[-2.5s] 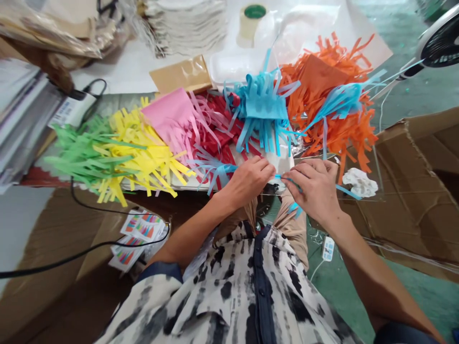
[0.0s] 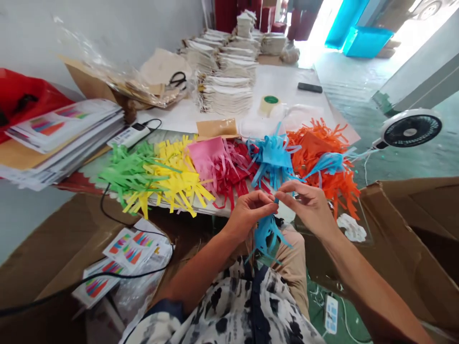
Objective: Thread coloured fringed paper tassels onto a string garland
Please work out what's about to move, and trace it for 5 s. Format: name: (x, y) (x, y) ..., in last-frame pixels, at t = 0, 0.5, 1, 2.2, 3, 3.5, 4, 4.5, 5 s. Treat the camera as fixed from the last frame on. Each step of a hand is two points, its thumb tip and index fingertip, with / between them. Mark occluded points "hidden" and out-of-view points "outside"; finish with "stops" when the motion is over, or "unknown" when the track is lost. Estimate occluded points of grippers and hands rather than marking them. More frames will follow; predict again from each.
blue fringed paper tassel: (268, 234) (246, 206) (245, 204) (285, 243) (293, 241) (293, 244) (294, 246) (313, 196) (336, 151)
left hand: (282, 208)/(272, 209) (255, 180)/(251, 177) (252, 172)/(249, 172) (326, 222)/(312, 217) (325, 223)/(305, 203) (327, 226)/(316, 222) (314, 224)/(310, 230) (301, 223)/(292, 235) (243, 181)/(243, 179)
right hand: (278, 190)/(278, 195) (264, 136)/(263, 133) (266, 125)/(264, 127) (320, 207)/(315, 207) (318, 212)/(312, 217) (321, 213)/(319, 219) (317, 215)/(309, 213) (350, 162)/(344, 170) (301, 151)/(299, 156)

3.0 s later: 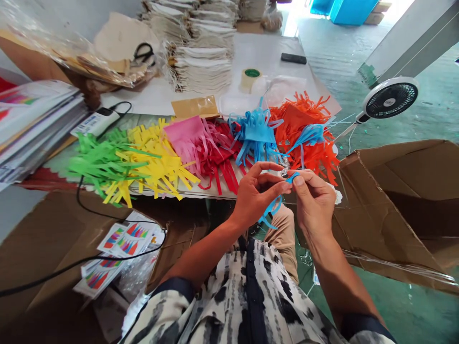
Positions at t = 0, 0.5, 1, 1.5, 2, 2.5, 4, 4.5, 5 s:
blue fringed paper tassel: (273, 208) (272, 211) (274, 214) (294, 169) (320, 123) (312, 134) stops
left hand: (297, 185)/(282, 171) (300, 188)/(293, 187) (291, 190)/(288, 197) (282, 193)/(274, 205) (226, 161)/(226, 159) (219, 151)/(220, 150) (220, 146)/(218, 145) (221, 148)/(221, 150) (215, 144)/(214, 131)
right hand: (293, 177)/(289, 184) (296, 178)/(296, 185) (294, 181)/(287, 181) (324, 128)/(319, 138) (279, 122)/(278, 128) (227, 147)/(227, 151) (227, 144)/(226, 146) (225, 147)/(224, 147) (219, 137)/(218, 141)

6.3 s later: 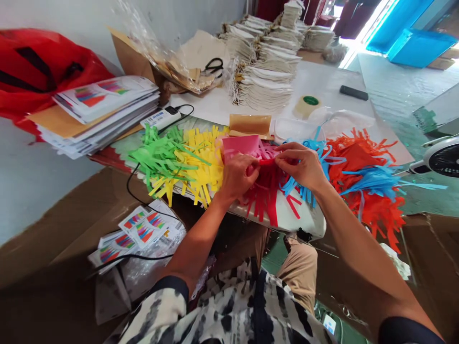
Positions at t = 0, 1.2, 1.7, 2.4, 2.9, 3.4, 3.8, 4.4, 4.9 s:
red fringed paper tassel: (266, 183) hidden hidden (406, 295) (363, 290) (314, 229) (313, 223) stops
left hand: (256, 167)/(258, 166) (255, 160)/(261, 153) (292, 187)/(299, 187) (435, 326)/(407, 282) (399, 306)/(378, 280) (293, 210)/(292, 188) (309, 243)/(316, 232) (291, 218)/(292, 218) (293, 213)/(287, 212)

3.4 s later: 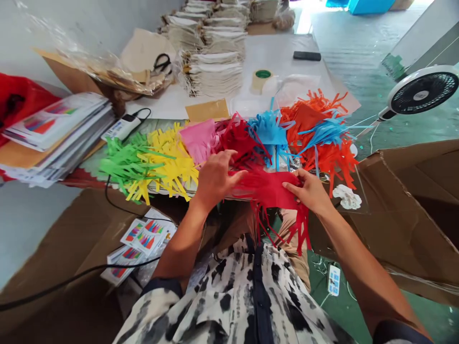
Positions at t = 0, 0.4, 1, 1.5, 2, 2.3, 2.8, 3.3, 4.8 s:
red fringed paper tassel: (273, 188) (275, 184) (273, 185) (275, 185) (274, 186) (280, 184) (281, 185) (278, 186) (278, 193)
left hand: (250, 177)/(245, 158) (276, 203)/(281, 192) (256, 186)/(258, 186) (259, 181)/(255, 182) (260, 179)/(253, 180) (275, 193)/(282, 183) (274, 207)/(283, 197) (251, 179)/(249, 180) (268, 187)/(269, 185)
right hand: (282, 183)/(292, 183) (283, 194)/(287, 173) unknown

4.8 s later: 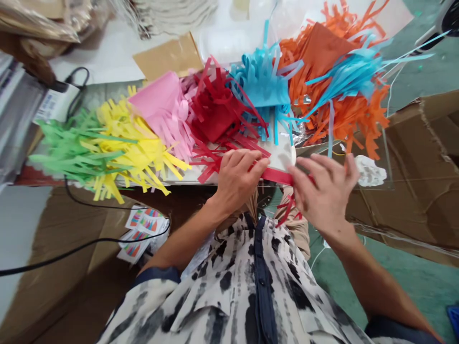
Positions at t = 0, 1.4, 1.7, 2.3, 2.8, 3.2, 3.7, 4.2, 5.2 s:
red fringed paper tassel: (277, 176) (273, 179) (277, 178) (272, 176) (272, 178) (279, 178) (275, 175) (275, 186) (274, 230)
left hand: (264, 170)/(265, 166) (249, 180)/(259, 173) (271, 186)/(268, 182) (256, 172)/(251, 171) (232, 167)/(237, 176) (273, 177)/(267, 179) (267, 171)/(258, 170) (264, 189)/(270, 187) (295, 213)/(282, 205)
right hand: (291, 180)/(287, 170) (289, 187)/(284, 185) (292, 185)/(290, 184) (291, 179)/(293, 178) (298, 188)/(286, 184) (288, 184)/(287, 182) (289, 176)/(292, 179) (283, 188)/(278, 180) (291, 189)/(288, 193)

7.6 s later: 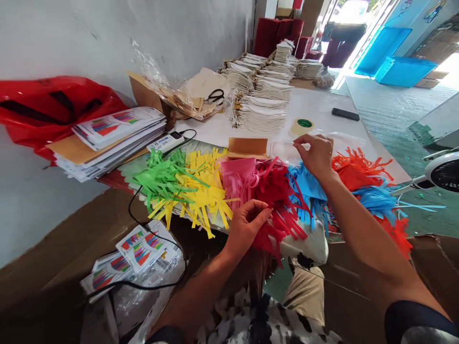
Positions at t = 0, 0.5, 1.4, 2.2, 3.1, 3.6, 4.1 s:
red fringed paper tassel: (269, 234) (276, 242) (318, 296) (327, 329) (339, 312) (411, 223) (378, 196)
left hand: (274, 210)/(269, 212) (299, 241)/(296, 241) (351, 317)/(344, 310) outside/(350, 335) (348, 323)/(327, 333) (295, 245)/(292, 245) (268, 200)/(270, 194)
right hand: (295, 145)/(294, 145) (303, 239)/(303, 237) (353, 306)/(376, 325) outside (390, 327)/(380, 310) (445, 227)/(429, 206) (303, 203)/(293, 197)

